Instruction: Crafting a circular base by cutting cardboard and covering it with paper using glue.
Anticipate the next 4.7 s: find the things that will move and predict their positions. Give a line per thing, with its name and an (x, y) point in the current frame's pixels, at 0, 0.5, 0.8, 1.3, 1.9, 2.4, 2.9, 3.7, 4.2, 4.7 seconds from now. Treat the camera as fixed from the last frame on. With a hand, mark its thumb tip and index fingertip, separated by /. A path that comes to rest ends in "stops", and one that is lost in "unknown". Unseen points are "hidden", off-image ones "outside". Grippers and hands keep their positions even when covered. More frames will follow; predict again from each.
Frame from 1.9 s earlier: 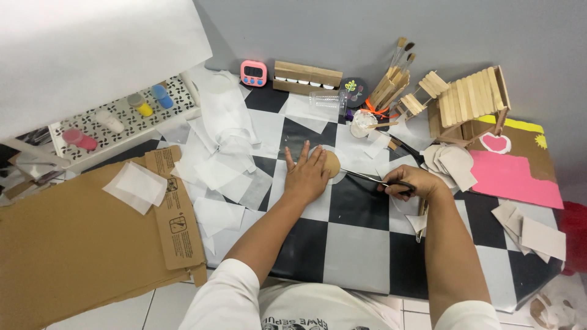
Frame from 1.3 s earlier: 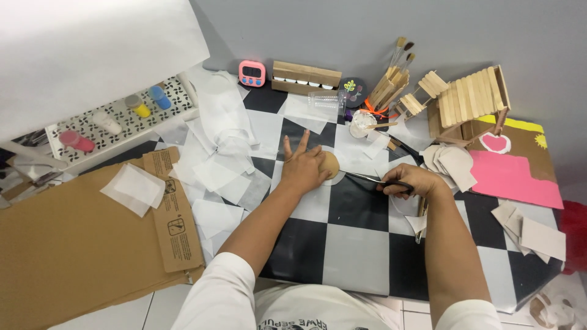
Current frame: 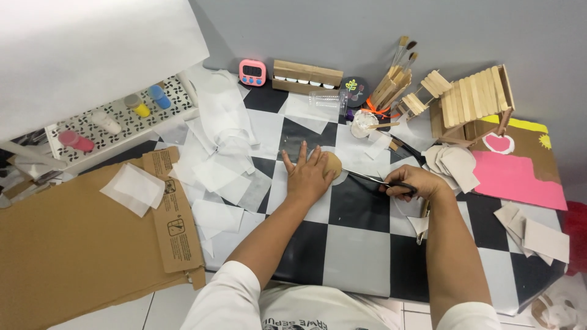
black-handled scissors: (382, 182) (383, 181) (384, 182) (386, 186) (385, 187) (381, 190) (382, 189) (387, 181) (386, 182) (395, 188)
left hand: (332, 172)/(326, 155) (332, 171)/(326, 155) (335, 172)/(338, 161) (334, 171)/(334, 158) (331, 168)/(333, 159) (330, 168)/(332, 160) (331, 167)/(332, 160) (325, 172)/(325, 156) (329, 167)/(330, 155) (330, 166)/(331, 155)
right hand: (384, 196)/(381, 192) (387, 195)/(383, 188) (386, 195)/(384, 191) (388, 199)/(385, 196) (385, 201)/(382, 197) (381, 205)/(378, 201) (381, 203)/(380, 198) (389, 196)/(387, 190) (387, 197)/(386, 190) (396, 200)/(393, 197)

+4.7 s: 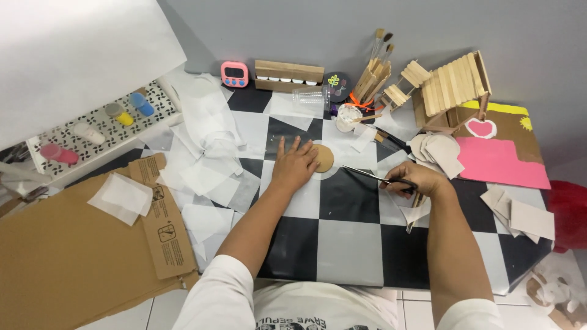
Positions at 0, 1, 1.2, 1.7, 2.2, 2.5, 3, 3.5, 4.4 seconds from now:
black-handled scissors: (382, 180) (373, 177) (373, 177) (373, 180) (379, 159) (379, 161) (378, 175) (386, 162) (386, 162)
left hand: (317, 162)/(317, 151) (319, 162)/(321, 149) (319, 163)/(321, 152) (318, 162)/(320, 152) (320, 164)/(323, 157) (323, 162)/(321, 158) (327, 165)/(321, 157) (332, 185)/(334, 167) (323, 169)/(319, 156)
right hand: (384, 191)/(381, 188) (375, 191)/(373, 187) (374, 191)/(371, 186) (375, 192)/(372, 186) (389, 179)/(384, 156) (388, 183)/(387, 157) (389, 166)/(390, 164) (345, 171)/(341, 145) (345, 165)/(347, 154)

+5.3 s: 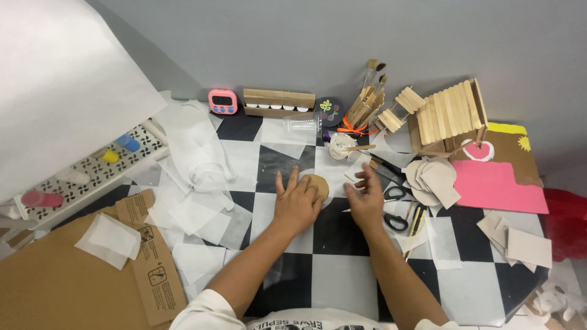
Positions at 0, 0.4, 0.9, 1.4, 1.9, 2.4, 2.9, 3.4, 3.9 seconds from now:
brown cardboard circle: (316, 189) (315, 202) (315, 202) (315, 202) (315, 197) (311, 189) stops
translucent white paper circle: (316, 187) (316, 187) (310, 182) (310, 183) (303, 181) (306, 186) (311, 189) stops
left hand: (322, 198)/(316, 188) (262, 151)/(264, 144) (301, 182)/(297, 179) (298, 189)/(298, 178) (296, 196)/(293, 184) (296, 196)/(294, 185) (300, 195)/(296, 179) (315, 197)/(312, 182) (313, 196)/(310, 182)
right hand: (345, 185)/(364, 165) (361, 148)/(364, 137) (356, 165)/(380, 149) (315, 215)/(322, 181) (314, 212)/(317, 179) (311, 205)/(315, 172) (347, 181)/(350, 173) (330, 195)/(331, 190) (330, 195)/(330, 190)

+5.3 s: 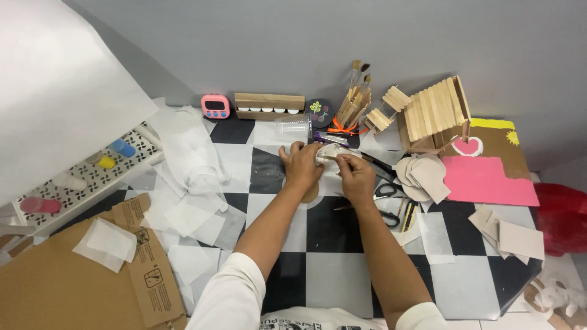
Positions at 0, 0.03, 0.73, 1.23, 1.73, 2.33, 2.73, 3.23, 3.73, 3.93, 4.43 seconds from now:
translucent white paper circle: (313, 199) (313, 199) (308, 187) stops
wooden glue-spreading stick: (334, 159) (336, 158) (337, 177) (319, 183) (310, 185) (311, 184) (309, 184) (305, 187) (311, 182) (307, 187) (303, 184)
left hand: (321, 166)/(320, 147) (320, 166)/(320, 147) (302, 194)/(304, 189) (309, 204)/(304, 194) (309, 208)/(302, 195) stops
right hand: (340, 157)/(338, 155) (342, 157)/(340, 155) (345, 181)/(348, 176) (333, 187)/(332, 181) (319, 195)/(317, 188) (322, 191)/(320, 187) (317, 195)/(315, 188) (315, 197)/(311, 191) (319, 191)/(317, 184) (319, 194)/(314, 188) (315, 193)/(311, 189)

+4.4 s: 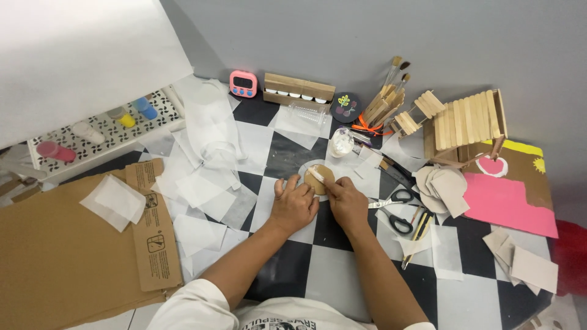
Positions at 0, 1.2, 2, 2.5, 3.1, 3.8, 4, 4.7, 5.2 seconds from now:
wooden glue-spreading stick: (318, 176) (346, 145) (344, 144) (359, 150) (352, 172) (346, 183) (345, 184) (344, 187) (343, 182)
left hand: (317, 197)/(313, 190) (338, 162)/(324, 136) (333, 158)/(329, 144) (331, 156)/(320, 129) (323, 202)/(320, 192) stops
right hand: (328, 188)/(325, 183) (355, 147)/(352, 139) (352, 144)/(350, 140) (369, 153)/(376, 148) (364, 184)/(361, 176) (363, 191)/(354, 184) (360, 192)/(353, 186) (358, 191)/(352, 186) (357, 187)/(350, 182)

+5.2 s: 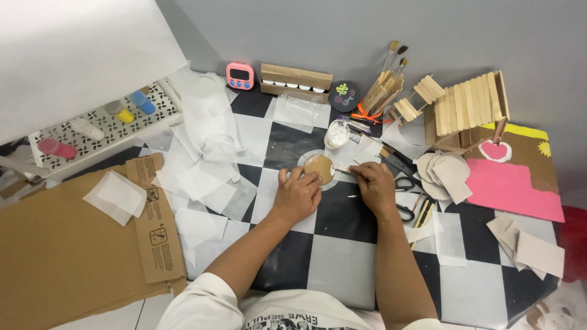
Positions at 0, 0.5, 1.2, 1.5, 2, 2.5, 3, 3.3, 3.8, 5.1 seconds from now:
wooden glue-spreading stick: (344, 170) (333, 163) (343, 173) (335, 164) (328, 162) (339, 161) (344, 170) (339, 180) (342, 167) (332, 183)
left hand: (319, 188)/(319, 182) (320, 188)/(320, 182) (318, 188)/(320, 182) (318, 187)/(320, 182) (319, 187)/(321, 182) (319, 187)/(321, 182) (317, 187)/(320, 182) (313, 187)/(319, 181) (305, 178)/(315, 158) (303, 179)/(315, 161)
right hand: (358, 174)/(351, 169) (350, 170)/(342, 163) (360, 178)/(351, 173) (351, 173)/(343, 166) (342, 173)/(335, 163) (354, 171)/(347, 163) (357, 179)/(350, 172) (358, 185)/(349, 179) (360, 177)/(351, 170) (348, 186)/(340, 181)

